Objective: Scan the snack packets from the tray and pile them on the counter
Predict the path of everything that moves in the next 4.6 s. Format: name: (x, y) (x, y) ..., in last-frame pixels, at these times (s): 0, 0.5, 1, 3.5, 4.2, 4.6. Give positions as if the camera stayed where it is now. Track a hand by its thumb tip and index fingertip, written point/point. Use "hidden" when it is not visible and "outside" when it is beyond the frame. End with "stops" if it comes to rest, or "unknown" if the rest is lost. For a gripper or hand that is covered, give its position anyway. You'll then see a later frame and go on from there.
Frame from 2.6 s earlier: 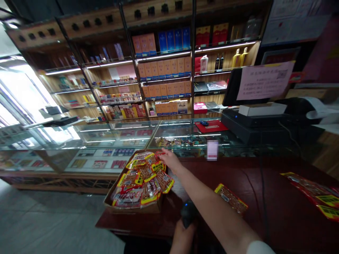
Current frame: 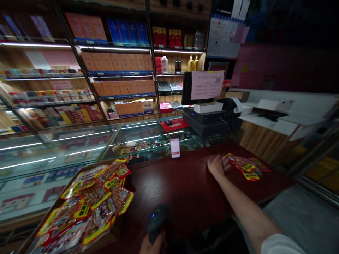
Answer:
handheld barcode scanner: (157, 224) (159, 221) (165, 229) (159, 220) (164, 223) (163, 220)
yellow-edged snack packet: (229, 161) (198, 180) (188, 188) hidden hidden hidden
yellow-edged snack packet: (247, 170) (247, 170) (247, 170) (209, 171) (182, 186) (182, 189)
right hand: (209, 160)/(215, 154) (194, 184)/(192, 178) (192, 196)/(192, 183) (197, 177)/(200, 169) (190, 194)/(186, 180) (190, 195)/(186, 183)

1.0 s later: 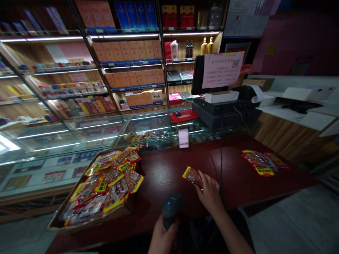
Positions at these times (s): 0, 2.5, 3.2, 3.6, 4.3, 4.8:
handheld barcode scanner: (171, 210) (166, 202) (170, 205) (170, 203) (167, 202) (165, 202)
yellow-edged snack packet: (260, 164) (217, 163) (189, 175) (189, 177) (90, 201) (95, 197)
left hand: (181, 218)/(176, 221) (174, 208)/(171, 216) (179, 213)/(174, 215) (178, 209)/(175, 210) unknown
right hand: (199, 185)/(199, 173) (204, 168)/(208, 161) (196, 182)/(193, 169) (196, 184)/(193, 172) (90, 205)/(91, 192) (191, 154)/(194, 147)

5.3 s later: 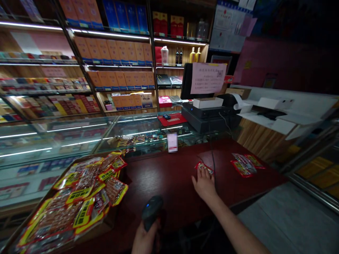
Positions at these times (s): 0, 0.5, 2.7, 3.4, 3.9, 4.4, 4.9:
handheld barcode scanner: (151, 212) (160, 219) (146, 224) (153, 211) (160, 219) (156, 220) (165, 223)
red snack packet: (204, 169) (180, 185) (61, 211) stops
red snack packet: (241, 169) (241, 169) (241, 169) (199, 173) (182, 186) (172, 200) (177, 181)
left hand: (161, 216)/(157, 225) (168, 229)/(164, 231) (161, 218)/(158, 222) (163, 216)/(159, 225) (168, 231)/(163, 231) (166, 230)/(162, 229) (169, 238)/(170, 233)
right hand: (194, 176)/(197, 168) (184, 192)/(185, 176) (110, 181)/(111, 175) (188, 181)/(190, 173) (180, 184)/(182, 182) (167, 201)/(169, 195) (181, 181)/(178, 180)

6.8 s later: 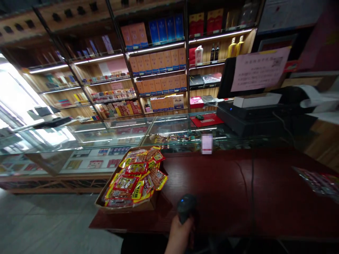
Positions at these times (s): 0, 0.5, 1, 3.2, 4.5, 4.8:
clear snack packet: (313, 182) (318, 177) (248, 181) (221, 182) (136, 169) (136, 169)
clear snack packet: (326, 186) (326, 186) (263, 185) (257, 200) (246, 184) (244, 189)
red snack packet: outside outside (272, 181) (247, 183) stops

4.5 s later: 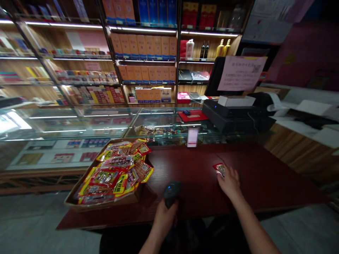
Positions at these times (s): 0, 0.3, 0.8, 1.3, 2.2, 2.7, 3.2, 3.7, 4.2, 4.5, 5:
handheld barcode scanner: (172, 193) (171, 194) (176, 198) (174, 194) (170, 196) (168, 192) (171, 192) (176, 194) (177, 195) (173, 193) (170, 201)
clear snack packet: (222, 173) (220, 177) (188, 168) (191, 168) (134, 145) (119, 152) (119, 152) (119, 152) (119, 152) (119, 152) hidden
red snack packet: (219, 168) (219, 168) (219, 168) (219, 168) (219, 168) (219, 168) (204, 168) (191, 169) (190, 169) (179, 156) (114, 154)
left hand: (179, 200)/(174, 204) (179, 201)/(175, 206) (183, 208)/(178, 207) (183, 201)/(178, 207) (179, 199)/(177, 197) (177, 198)/(174, 201) (180, 198)/(174, 203) (183, 205)/(179, 203) (181, 207)/(179, 207) (179, 203)/(177, 199) (182, 202)/(179, 194)
right hand: (217, 172)/(219, 165) (222, 181)/(221, 174) (190, 169)/(191, 165) (196, 167)/(194, 167) (133, 141)/(135, 140) (172, 150)/(172, 148) unknown

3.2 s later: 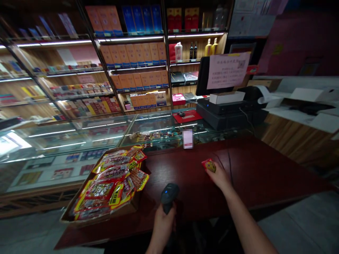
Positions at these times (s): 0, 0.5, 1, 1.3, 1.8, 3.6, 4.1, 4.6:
handheld barcode scanner: (169, 197) (174, 199) (175, 200) (172, 198) (169, 207) hidden hidden (215, 180)
red snack packet: (203, 172) (188, 172) (187, 172) (174, 160) (109, 164) (114, 164) stops
left hand: (178, 203)/(173, 208) (181, 209)/(178, 208) (180, 212)/(178, 212) (178, 208)/(176, 204) (180, 206)/(178, 198) (122, 252)/(106, 249) outside/(115, 253) (97, 216)/(98, 203)

